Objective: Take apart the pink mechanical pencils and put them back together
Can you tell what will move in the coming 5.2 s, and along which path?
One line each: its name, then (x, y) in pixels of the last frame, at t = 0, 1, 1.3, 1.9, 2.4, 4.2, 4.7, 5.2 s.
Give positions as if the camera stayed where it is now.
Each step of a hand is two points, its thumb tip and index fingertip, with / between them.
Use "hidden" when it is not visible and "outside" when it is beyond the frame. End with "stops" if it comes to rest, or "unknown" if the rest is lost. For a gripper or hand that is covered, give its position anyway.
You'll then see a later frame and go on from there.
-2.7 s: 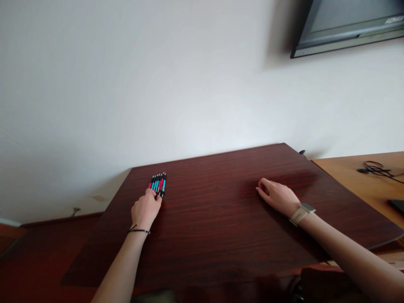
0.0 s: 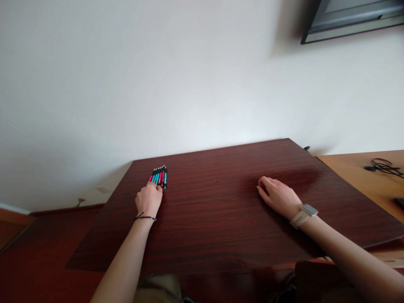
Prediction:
pink mechanical pencil (barrel): (161, 177) (160, 179) (160, 179) (155, 177) (206, 180) hidden hidden (219, 185)
left hand: (159, 186)/(156, 189) (160, 192)/(156, 196) (162, 188)/(157, 192) (154, 185)/(150, 190) (196, 187)/(194, 187) (264, 232)/(265, 204) (232, 209)/(234, 188) (209, 190)/(211, 185)
right hand: (260, 186)/(262, 189) (259, 186)/(261, 188) (260, 186)/(262, 188) (260, 186)/(262, 189) (247, 183)/(244, 173) unknown

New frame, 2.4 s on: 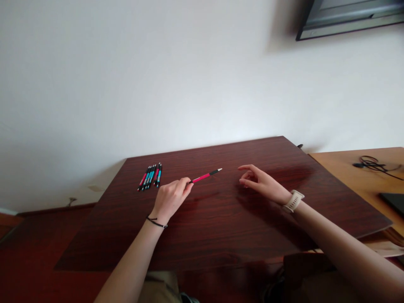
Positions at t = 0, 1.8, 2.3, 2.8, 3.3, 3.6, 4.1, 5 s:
pink mechanical pencil (barrel): (201, 178) hidden hidden (214, 182) stops
left hand: (190, 185)/(188, 185) (257, 229)/(258, 201) (226, 206)/(228, 186) (203, 188)/(205, 183) (201, 184)/(201, 182) stops

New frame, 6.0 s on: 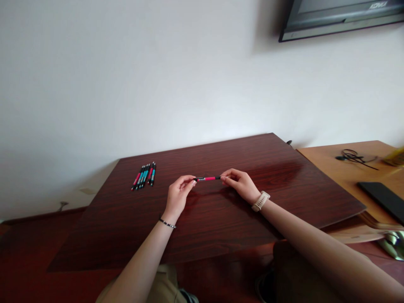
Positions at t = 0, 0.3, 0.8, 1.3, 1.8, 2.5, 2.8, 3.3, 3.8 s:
pink mechanical pencil (barrel): (206, 178) (205, 179) (205, 179) (205, 180) (205, 179) (196, 179) (191, 178) (186, 174) (199, 182)
black pencil grip with metal tip: hidden hidden hidden hidden hidden (221, 175) (235, 164) (239, 171) (241, 172)
thin white inner pencil tube: hidden hidden hidden hidden hidden (210, 177) (225, 164) (229, 171) (229, 172)
left hand: (195, 182)/(195, 179) (194, 180)/(195, 182) (195, 181)/(196, 183) (190, 178)/(194, 189) (195, 181)/(195, 183) (184, 177)/(184, 189) (179, 177)/(180, 189) (178, 177)/(181, 189) (186, 178)/(186, 190)
right hand: (222, 178)/(223, 179) (222, 179)/(222, 177) (223, 178)/(222, 176) (223, 178)/(222, 176) (222, 178)/(222, 176) (225, 176)/(225, 173) (239, 165)/(239, 164) (242, 168)/(242, 167) (230, 167)/(215, 176)

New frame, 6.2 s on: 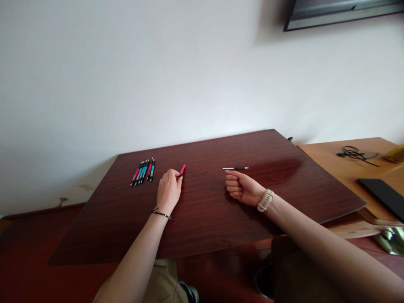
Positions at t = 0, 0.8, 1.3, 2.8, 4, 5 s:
small white pencil part: hidden hidden (223, 184) hidden hidden (195, 173)
left hand: (180, 178)/(180, 178) (183, 182)/(182, 181) (214, 190)/(208, 196) (194, 168)/(196, 168) (212, 185)/(216, 184) (211, 187)/(212, 189)
right hand: (225, 172)/(238, 179) (225, 173)/(237, 180) (229, 167)/(217, 172) (224, 188)/(219, 174) (221, 190)/(216, 176) (217, 188)/(212, 175)

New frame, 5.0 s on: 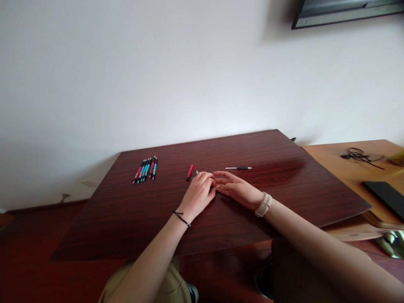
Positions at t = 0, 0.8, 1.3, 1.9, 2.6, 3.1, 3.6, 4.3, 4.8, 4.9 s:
left hand: (214, 187)/(215, 188) (217, 186)/(220, 188) (189, 174)/(186, 177) (187, 178)/(184, 180) (187, 177)/(183, 180) (187, 177)/(183, 180) (187, 177)/(183, 180) (187, 177)/(184, 180) (186, 177)/(183, 178) (185, 176)/(182, 175)
right hand: (221, 188)/(215, 175) (220, 186)/(217, 186) (211, 171)/(210, 170) (206, 172)/(206, 171) (207, 171)/(207, 171) (207, 172)/(207, 170) (208, 172)/(207, 171) (207, 171)/(207, 171) (227, 159)/(226, 147) (237, 159)/(234, 150)

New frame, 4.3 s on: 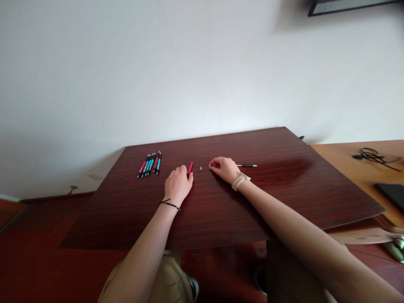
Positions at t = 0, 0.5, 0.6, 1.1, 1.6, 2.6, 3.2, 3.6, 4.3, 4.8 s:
black pencil grip with metal tip: (249, 166) (248, 165) (248, 165) (247, 165) (230, 170) (259, 165) (261, 162) (252, 159) (245, 161) (254, 154)
thin white inner pencil tube: (239, 166) (239, 166) (239, 166) (237, 165) (220, 173) stops
left hand: (191, 173)/(187, 175) (190, 172)/(186, 173) (189, 171)/(186, 170) (189, 170)/(189, 170) (205, 177)/(206, 174) (202, 176)/(202, 179) stops
right hand: (211, 168)/(210, 167) (232, 156)/(231, 144) (243, 155)/(240, 146) (249, 165)/(249, 164) (232, 170)/(232, 169) (261, 165)/(260, 165) (263, 163)/(263, 162) (253, 161)/(250, 159) (245, 166)/(243, 159) (251, 157)/(248, 159)

